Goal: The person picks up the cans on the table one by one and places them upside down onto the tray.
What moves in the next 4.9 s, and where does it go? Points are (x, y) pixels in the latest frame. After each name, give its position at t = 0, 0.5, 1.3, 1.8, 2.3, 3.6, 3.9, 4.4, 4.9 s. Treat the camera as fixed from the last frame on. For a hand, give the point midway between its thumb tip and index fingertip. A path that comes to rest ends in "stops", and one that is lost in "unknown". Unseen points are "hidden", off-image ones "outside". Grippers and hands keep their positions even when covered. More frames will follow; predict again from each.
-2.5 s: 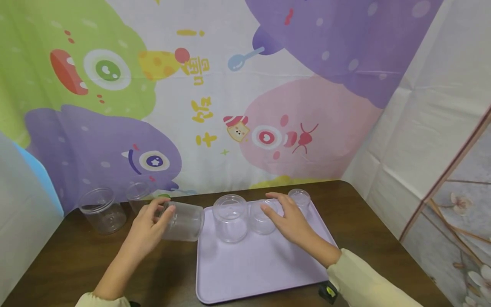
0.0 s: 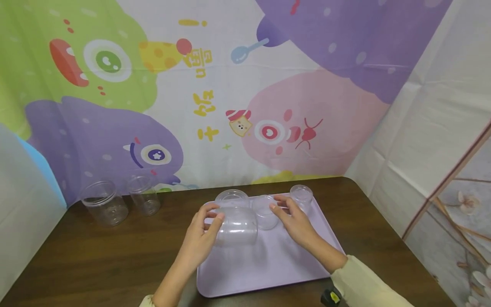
wide clear plastic can: (236, 226) (243, 228) (254, 225) (259, 224) (261, 223) (263, 224) (266, 223) (278, 223) (289, 225)
left hand: (221, 208) (228, 210) (236, 208) (240, 208) (242, 208) (245, 210) (242, 211) (222, 207) (191, 205)
right hand: (269, 198) (267, 199) (264, 199) (264, 200) (264, 199) (266, 199) (269, 198) (278, 198) (287, 199)

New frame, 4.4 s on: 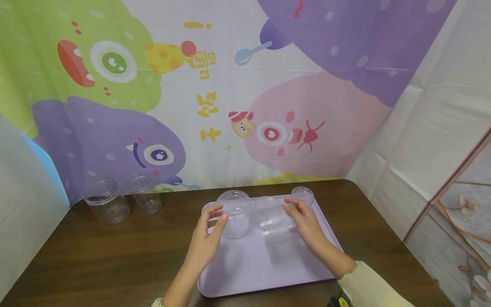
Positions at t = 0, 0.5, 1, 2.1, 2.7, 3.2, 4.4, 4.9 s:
wide clear plastic can: (279, 224) (291, 226) (298, 230) (305, 236) (308, 237) stops
left hand: (223, 207) (193, 205) (169, 203) (149, 198) (144, 187) (149, 180) (159, 177) (158, 177)
right hand: (280, 199) (289, 200) (297, 203) (300, 209) (300, 214) (299, 216) (299, 219) (297, 219)

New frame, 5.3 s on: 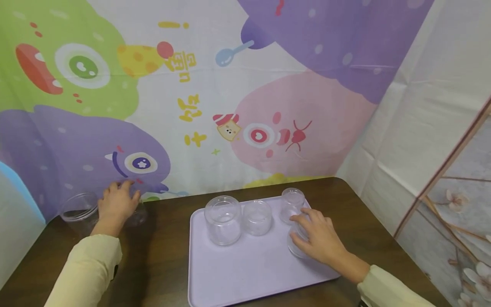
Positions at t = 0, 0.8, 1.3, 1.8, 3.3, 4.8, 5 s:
tall narrow clear plastic can: (131, 206) (131, 206) (131, 206) (132, 206) (130, 209) (127, 224) (127, 225)
left hand: (140, 185) (140, 185) (141, 184) (141, 185) (135, 187) (119, 204) (117, 206)

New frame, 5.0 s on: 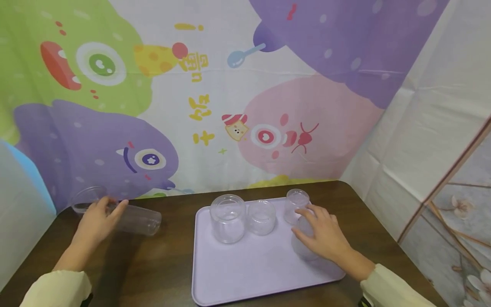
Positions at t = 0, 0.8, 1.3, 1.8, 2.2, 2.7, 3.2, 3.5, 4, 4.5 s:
tall narrow clear plastic can: (135, 219) (136, 228) (145, 233) (154, 238) (163, 242) (175, 244) (183, 246) (189, 246) (195, 246) (197, 245)
left hand: (126, 200) (120, 212) (128, 217) (135, 222) (146, 224) (157, 227) (165, 229) (170, 228) (177, 229) (178, 229)
right hand: (290, 217) (289, 206) (287, 208) (282, 211) (279, 214) (273, 217) (270, 218) (268, 219) (266, 220) (262, 222)

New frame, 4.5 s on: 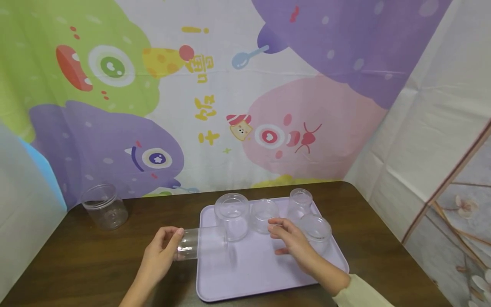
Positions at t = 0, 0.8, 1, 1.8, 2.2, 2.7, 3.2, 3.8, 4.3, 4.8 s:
tall narrow clear plastic can: (202, 242) (209, 241) (211, 241) (220, 240) (227, 240) (237, 241) (244, 242) (249, 242) stops
left hand: (183, 226) (191, 224) (192, 224) (201, 223) (207, 222) (216, 224) (222, 224) (226, 226) stops
right hand: (265, 220) (259, 222) (259, 223) (258, 223) (257, 222) (256, 219) stops

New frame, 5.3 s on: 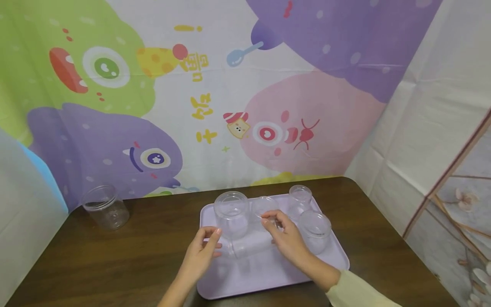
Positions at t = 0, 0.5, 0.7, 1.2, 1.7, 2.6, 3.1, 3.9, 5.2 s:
tall narrow clear plastic can: (253, 240) (262, 240) (265, 241) (268, 241) stops
left hand: (219, 225) (187, 223) (173, 224) (149, 226) (135, 227) (110, 223) (105, 219) (101, 210) (103, 197)
right hand: (259, 216) (262, 218) (262, 219) (261, 224) (261, 227) (260, 227) stops

